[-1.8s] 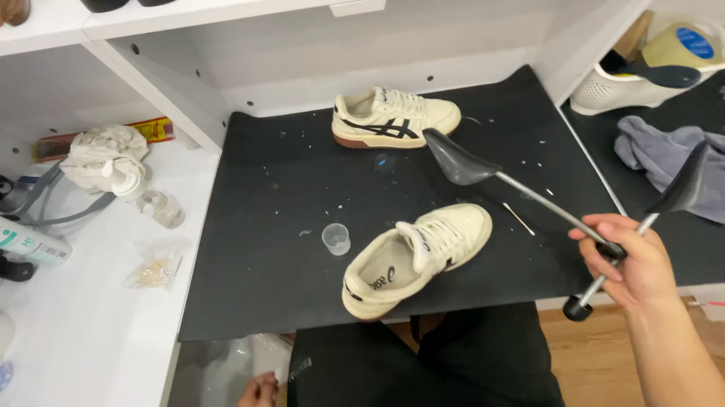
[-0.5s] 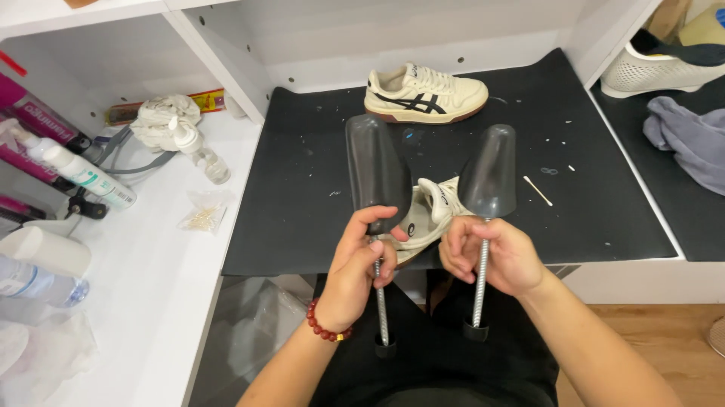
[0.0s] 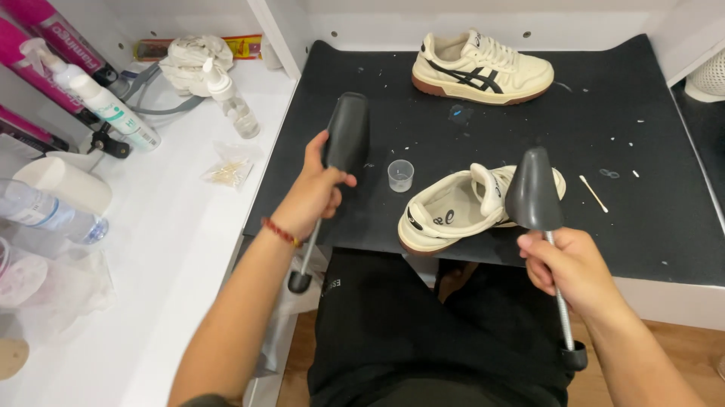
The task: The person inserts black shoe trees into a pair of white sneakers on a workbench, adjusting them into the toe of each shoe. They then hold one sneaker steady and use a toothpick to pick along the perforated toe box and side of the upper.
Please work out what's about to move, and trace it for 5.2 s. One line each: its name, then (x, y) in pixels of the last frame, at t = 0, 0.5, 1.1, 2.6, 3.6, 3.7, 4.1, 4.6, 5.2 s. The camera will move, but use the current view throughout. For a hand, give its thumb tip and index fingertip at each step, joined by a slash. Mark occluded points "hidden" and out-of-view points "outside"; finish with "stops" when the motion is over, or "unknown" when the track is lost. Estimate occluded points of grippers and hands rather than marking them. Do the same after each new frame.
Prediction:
cream sneaker with black stripes: (473, 208) (473, 208) (473, 208) (473, 208) (483, 207) (480, 208) (482, 210) (502, 202) (484, 196)
black shoe tree with metal spring rod: (331, 183) (488, 146) (353, 126) (382, 178) (419, 163) (416, 169) (413, 174) (441, 175) (440, 179)
black shoe tree with metal spring rod: (549, 243) (609, 281) (623, 216) (659, 166) stops
left hand: (340, 178)/(325, 134) (496, 149)/(514, 116) (360, 126)/(357, 105) (272, 188)/(262, 176) (340, 156)/(343, 140) (334, 171)/(338, 160) (325, 178)/(337, 171) (374, 190)/(361, 192) (403, 215)/(388, 212)
right hand: (525, 238)/(530, 258) (603, 267)/(589, 286) (619, 199)/(600, 212) (434, 241)/(400, 160) (501, 206)/(488, 186) (492, 204)/(491, 185) (492, 174)/(481, 156) (492, 165)/(482, 146) (518, 146)/(506, 132)

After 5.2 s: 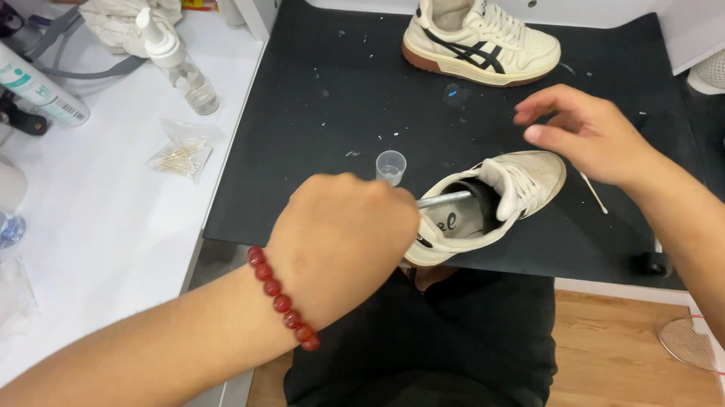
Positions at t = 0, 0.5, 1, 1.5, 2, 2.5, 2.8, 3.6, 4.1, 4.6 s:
cream sneaker with black stripes: (489, 208) (502, 199) (516, 204) (510, 205) (488, 205) (484, 214) (486, 219) (495, 264) (458, 271) (455, 277)
black shoe tree with metal spring rod: (447, 199) (467, 195) (498, 183) (478, 194) (458, 207) (482, 249) (463, 267) hidden hidden (416, 370)
left hand: (400, 243)/(381, 236) (395, 241)/(413, 207) (437, 216)/(450, 193) (421, 218)/(421, 204) (413, 251)/(415, 238) (470, 362)/(471, 346) (425, 373)/(408, 373) unknown
right hand: (528, 145)/(515, 126) (571, 118)/(513, 148) (570, 123)/(516, 154) (565, 129)/(527, 149) (528, 126)/(505, 148) (506, 188)/(509, 185) (501, 191)/(510, 189) (493, 238)/(488, 229) (476, 264)/(475, 250) (462, 230)/(467, 244)

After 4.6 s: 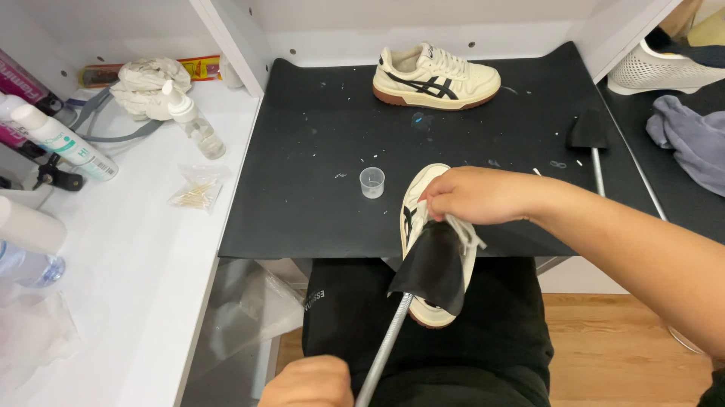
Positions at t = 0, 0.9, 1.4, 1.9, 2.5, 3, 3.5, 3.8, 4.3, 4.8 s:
cream sneaker with black stripes: (433, 240) (453, 245) (430, 294) (401, 273) (296, 233) (292, 233) (305, 186) (315, 178) (321, 187) (324, 174)
black shoe tree with metal spring rod: (407, 298) (453, 255) (477, 345) (446, 314) (453, 325) (505, 239) (519, 217) (511, 232) (517, 243) (516, 238)
left hand: outside (460, 313)/(454, 307) (366, 253)/(404, 221) (340, 270)/(349, 208) (216, 237)/(239, 171) (213, 234)/(244, 169) (258, 141)/(294, 123) (267, 136)/(295, 125) (294, 142)/(291, 137) (379, 74)/(375, 63)
right hand: (435, 207)/(443, 221) (442, 204)/(447, 213) (486, 305)/(484, 295) (506, 364)/(499, 346) (539, 358)/(530, 333) (569, 302)/(568, 278) (566, 280)/(569, 259) (556, 289)/(560, 269) (555, 296)/(564, 275) (558, 288)/(568, 268)

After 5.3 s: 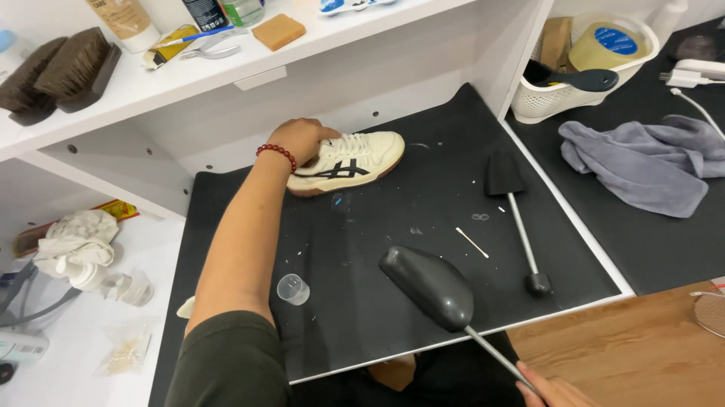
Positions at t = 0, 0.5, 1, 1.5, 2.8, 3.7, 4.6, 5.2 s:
cream sneaker with black stripes: (346, 164) (369, 262) (378, 317) (372, 320) (384, 325) (406, 322) (464, 288) (455, 305)
black shoe tree with metal spring rod: (467, 328) (524, 276) (474, 305) (519, 349) (407, 338) (476, 366) (518, 308) (510, 321)
small clear plastic cup: (293, 289) (293, 289) (293, 289) (293, 289) (293, 289) hidden (363, 284) (299, 291)
left hand: (312, 143)/(339, 136) (344, 237)/(340, 224) (375, 330)/(362, 309) (368, 323)/(369, 306) (384, 304)/(386, 289) (337, 287)/(324, 258) (380, 316)/(361, 267) (291, 295)/(297, 267)
right hand: (525, 388)/(527, 364) (526, 379)/(522, 365) (514, 400)/(507, 382) outside/(641, 395) (471, 397)/(466, 385) outside/(514, 382) (563, 352)/(558, 326) (561, 356)/(554, 331)

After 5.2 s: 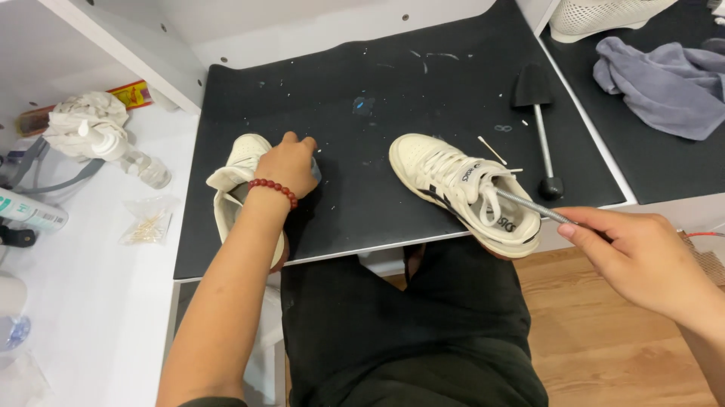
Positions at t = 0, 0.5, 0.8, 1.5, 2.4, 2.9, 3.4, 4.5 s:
cream sneaker with black stripes: (464, 194) (479, 245) (413, 315) (364, 334) (354, 308) (363, 326) (323, 305) (355, 315)
black shoe tree with metal spring rod: (519, 201) (546, 257) (505, 344) (460, 345) (425, 260) (433, 273) (437, 340) (426, 337)
left hand: (306, 175)/(313, 149) (382, 237)/(354, 197) (320, 283)/(349, 249) (255, 332)/(293, 266) (332, 308)/(372, 276) (345, 329)/(381, 297) (299, 325)/(319, 269) (322, 302)/(363, 285)
right hand: (563, 228)/(559, 210) (621, 301)/(599, 276) (557, 375)/(537, 343) (473, 359)/(456, 334) (448, 253)/(439, 248) (463, 275)/(460, 265) (439, 318)/(428, 306) (424, 401)/(430, 370)

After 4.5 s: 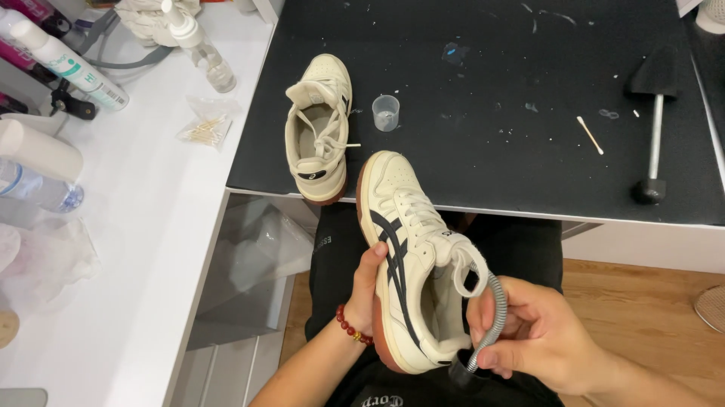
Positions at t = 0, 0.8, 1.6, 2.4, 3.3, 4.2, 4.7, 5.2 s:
cream sneaker with black stripes: (417, 262) (410, 254) (423, 249) (517, 257) (518, 266) (524, 188) (526, 202) (510, 207)
black shoe tree with metal spring rod: (496, 301) (482, 330) (493, 299) (602, 290) (606, 315) (564, 283) (571, 292) (560, 272)
left hand: (381, 242)/(422, 237) (371, 263)/(405, 216) (372, 231)/(418, 161) (436, 209)/(445, 188) (437, 204)/(453, 199) (450, 75)/(483, 73) (451, 83)/(473, 88) (475, 143)/(482, 120)
right hand: (482, 361)/(493, 333) (457, 359)/(463, 340) (483, 338)/(475, 323) (637, 280)/(602, 272) (631, 333)/(610, 333) (564, 279)/(572, 286) (597, 298)/(584, 301) (571, 269)/(574, 274)

